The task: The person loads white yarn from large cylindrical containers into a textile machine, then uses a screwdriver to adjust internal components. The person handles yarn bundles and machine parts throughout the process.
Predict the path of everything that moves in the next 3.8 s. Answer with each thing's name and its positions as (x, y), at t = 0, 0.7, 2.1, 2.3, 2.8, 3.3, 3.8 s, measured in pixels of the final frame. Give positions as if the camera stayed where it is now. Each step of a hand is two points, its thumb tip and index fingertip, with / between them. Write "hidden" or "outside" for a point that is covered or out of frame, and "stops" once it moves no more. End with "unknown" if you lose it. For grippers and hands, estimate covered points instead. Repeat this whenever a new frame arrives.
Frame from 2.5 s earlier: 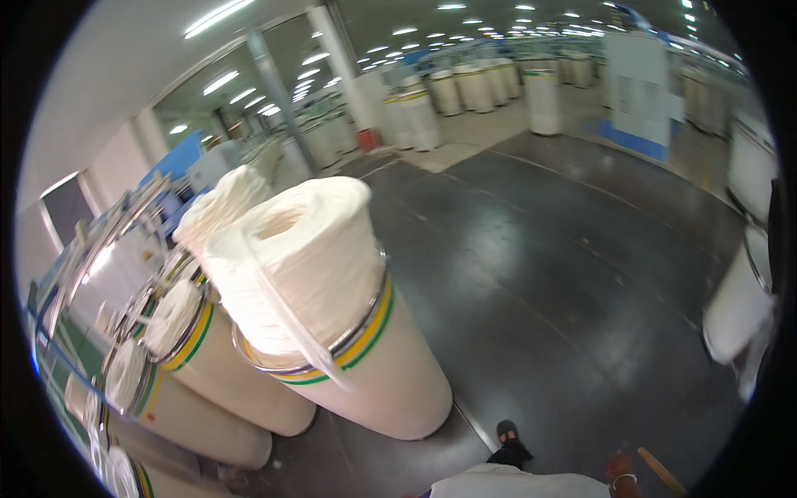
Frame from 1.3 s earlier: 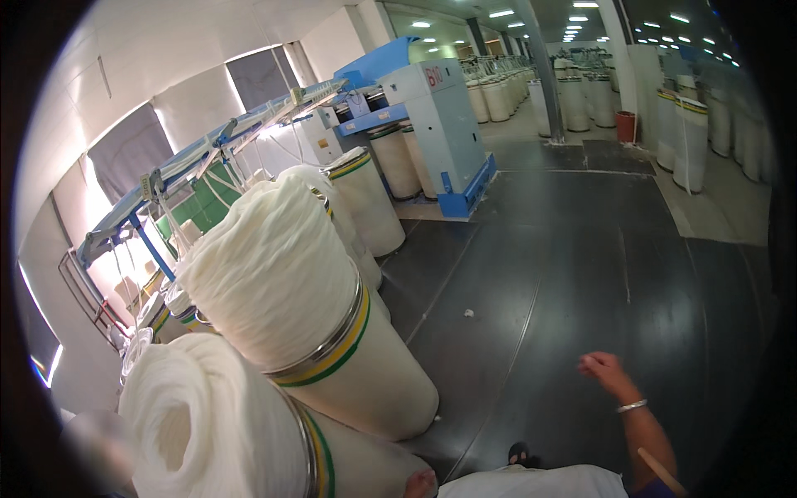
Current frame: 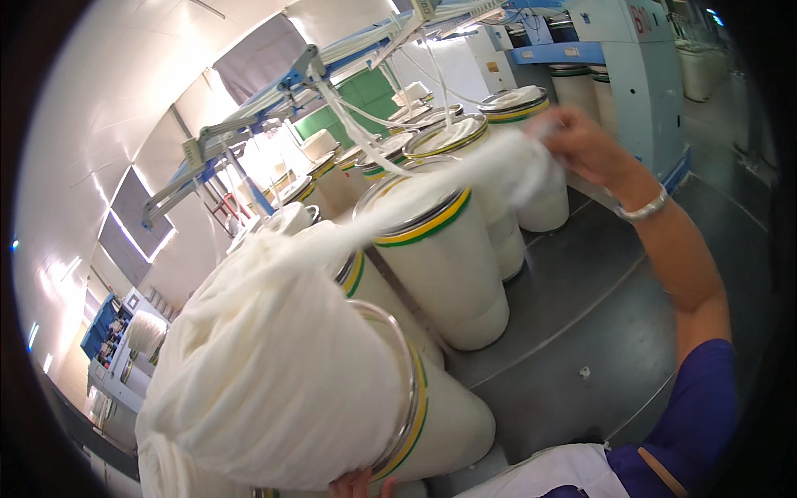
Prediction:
full can with tall rumpled sliver pile: (330, 392) (356, 380) (448, 338) (430, 340) hidden hidden hidden
sliver can with yellow inner ring: (436, 255) (436, 255) (436, 255) (436, 255) (399, 245) (382, 243) (382, 243)
sliver can with yellow and green bands: (479, 199) (479, 199) (502, 183) (597, 151) stops
green-banded sliver can with grey plate: (389, 159) (389, 159) (389, 159) (389, 159) (389, 159) (389, 159) (413, 167)
thick coil of white sliver: (411, 202) (411, 202) (411, 202) (411, 202) (399, 212) (360, 221) (360, 221)
left hand: (389, 480)/(371, 470) (426, 384)/(402, 414) (475, 331)/(476, 342) (450, 329)/(450, 341) unknown
right hand: (541, 152)/(521, 139) (550, 201)/(541, 202) (518, 107)/(518, 110) (499, 144)/(495, 146) (447, 195)/(433, 193) (410, 154)/(409, 141) (420, 166)/(423, 160)

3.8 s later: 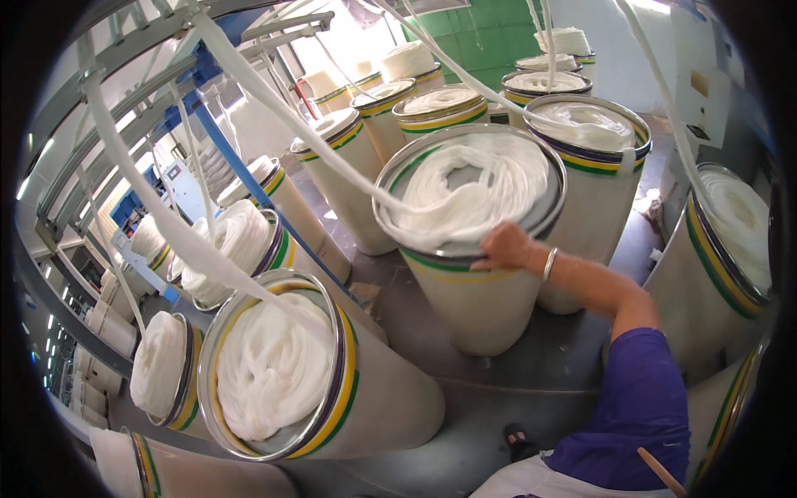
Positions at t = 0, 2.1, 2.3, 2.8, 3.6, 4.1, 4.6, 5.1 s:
thin coil of white sliver: (471, 187) outside outside outside hidden hidden hidden hidden
right hand: (477, 269)/(497, 250) outside unknown

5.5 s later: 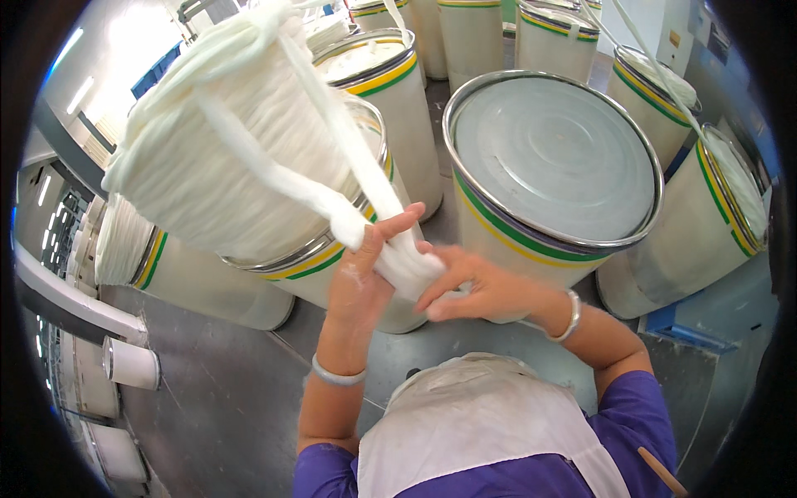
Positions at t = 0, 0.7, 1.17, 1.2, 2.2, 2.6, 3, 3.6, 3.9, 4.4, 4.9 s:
thin wooden stick tool: (660, 471) (660, 471) (660, 471) (660, 471) (660, 471) (660, 471) (660, 471) (443, 260) (134, 137) (187, 158) (227, 174)
left hand: (362, 224)/(411, 217) (303, 224)/(354, 206) (262, 228)/(327, 202) (258, 229)/(322, 202) (269, 233)/(228, 184) (273, 208)/(242, 174) (231, 212)/(242, 160) (280, 200)/(268, 163) (289, 207)/(284, 177) (282, 209)/(279, 187) (295, 193)/(299, 184)
right hand: (432, 311)/(427, 303) (472, 350)/(461, 373) (454, 361)/(451, 365) (454, 363)/(452, 367) (322, 212)/(333, 205) (504, 441)/(560, 438) unknown

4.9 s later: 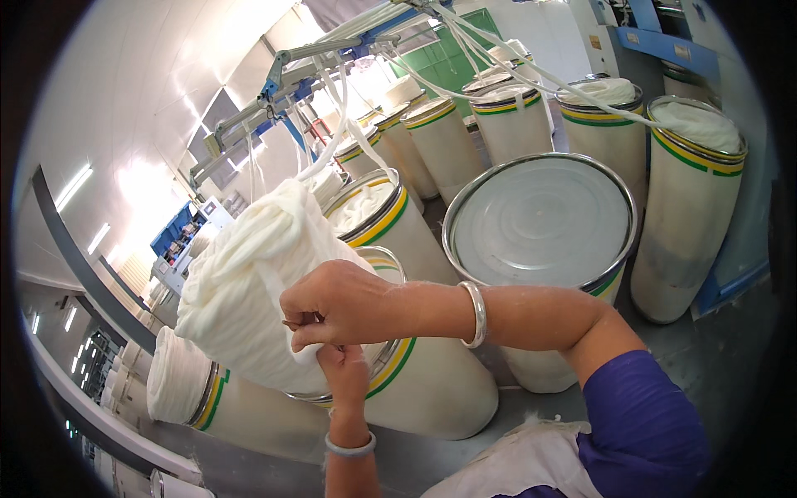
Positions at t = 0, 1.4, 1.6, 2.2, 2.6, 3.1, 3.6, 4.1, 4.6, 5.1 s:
full can with tall rumpled sliver pile: (367, 349) (372, 324) (370, 327) (369, 337) (359, 328) (379, 300) (419, 262) (428, 219) (440, 213) (453, 168)
green-banded sliver can with grey plate: (542, 255) (542, 255) (548, 237) (615, 219) stops
thin coil of white sliver: (249, 237) (249, 237) (259, 239) (260, 248) (281, 245) (304, 241) (359, 183) (394, 140) (411, 132) (435, 96)
thin wooden stick tool: (290, 324) (680, 357) stops
left hand: (349, 330)/(350, 323) (422, 346)/(390, 337) (424, 345)/(396, 333) (429, 411)/(404, 394) (417, 436)/(401, 397) (417, 392)/(403, 362) (435, 355)/(422, 343) (466, 293)/(459, 286) (480, 252)/(478, 243) (485, 177)/(477, 168)
right hand: (302, 343)/(305, 333) (666, 230)/(636, 223) (512, 319)/(514, 292) (592, 189)/(585, 208) (395, 165)/(388, 192) (325, 82)/(308, 108) (346, 72)/(333, 97) (374, 126)/(397, 123) (405, 123)/(424, 123) (446, 113)/(452, 96)

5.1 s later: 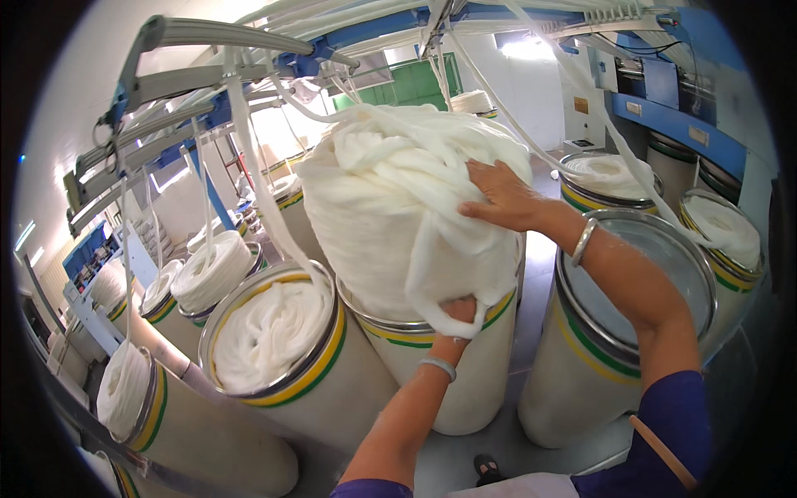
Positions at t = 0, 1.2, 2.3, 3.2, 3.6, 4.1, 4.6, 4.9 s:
full can with tall rumpled sliver pile: (430, 286) (399, 249) stops
full can with tall neatly coiled sliver: (124, 479) (124, 479) outside outside (187, 496) stops
sliver can with yellow inner ring: (305, 355) (295, 356) (263, 400) (328, 462) (349, 473) outside (384, 496) outside
thin coil of white sliver: (411, 156) (384, 124) stops
thick coil of white sliver: (270, 334) (213, 344) (259, 404) (323, 452) (347, 457) (359, 490) (372, 487) (376, 495)
left hand: (483, 307)/(472, 293) (156, 494)/(144, 487) unknown
right hand: (461, 211)/(466, 171) (249, 407)/(242, 393) (259, 410)/(274, 395) outside/(426, 480) outside outside outside outside

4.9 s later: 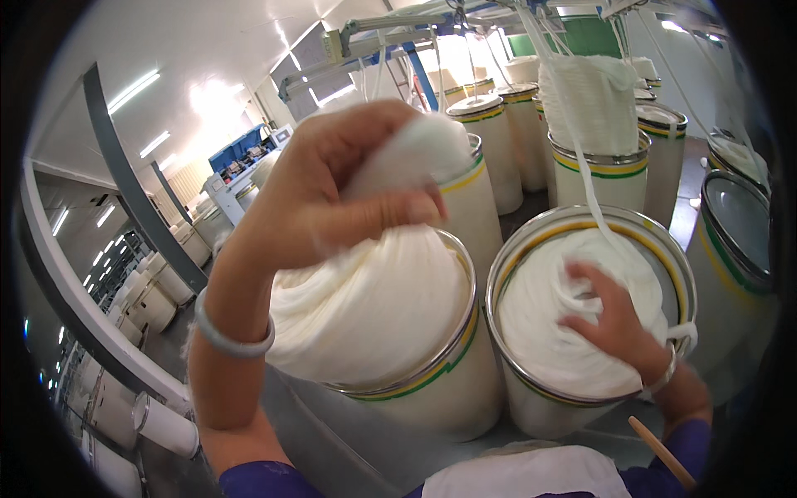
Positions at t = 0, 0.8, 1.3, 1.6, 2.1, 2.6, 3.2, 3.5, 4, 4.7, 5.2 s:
thick coil of white sliver: (582, 311) (582, 311) (582, 311) (582, 311) (582, 311) (586, 305) (589, 308) (595, 305) (591, 305) (594, 292) (599, 246)
left hand: (410, 211)/(422, 149) (420, 365)/(421, 361) (433, 376)/(434, 367) (444, 386)/(446, 368) (580, 394)/(563, 397) (606, 394)/(594, 396) (564, 398)/(568, 389) (564, 379)/(561, 378) (566, 368)/(570, 365) (613, 317)/(609, 284) (584, 288)/(575, 256)
right hand: (558, 331)/(571, 272) outside/(602, 463) (577, 389)/(563, 341) (591, 385)/(559, 344) (605, 358)/(570, 317) (604, 329)/(586, 323) (648, 365)/(641, 363) (598, 369)/(584, 317) (584, 396)/(567, 329) (611, 389)/(602, 352) (610, 266)/(608, 235)

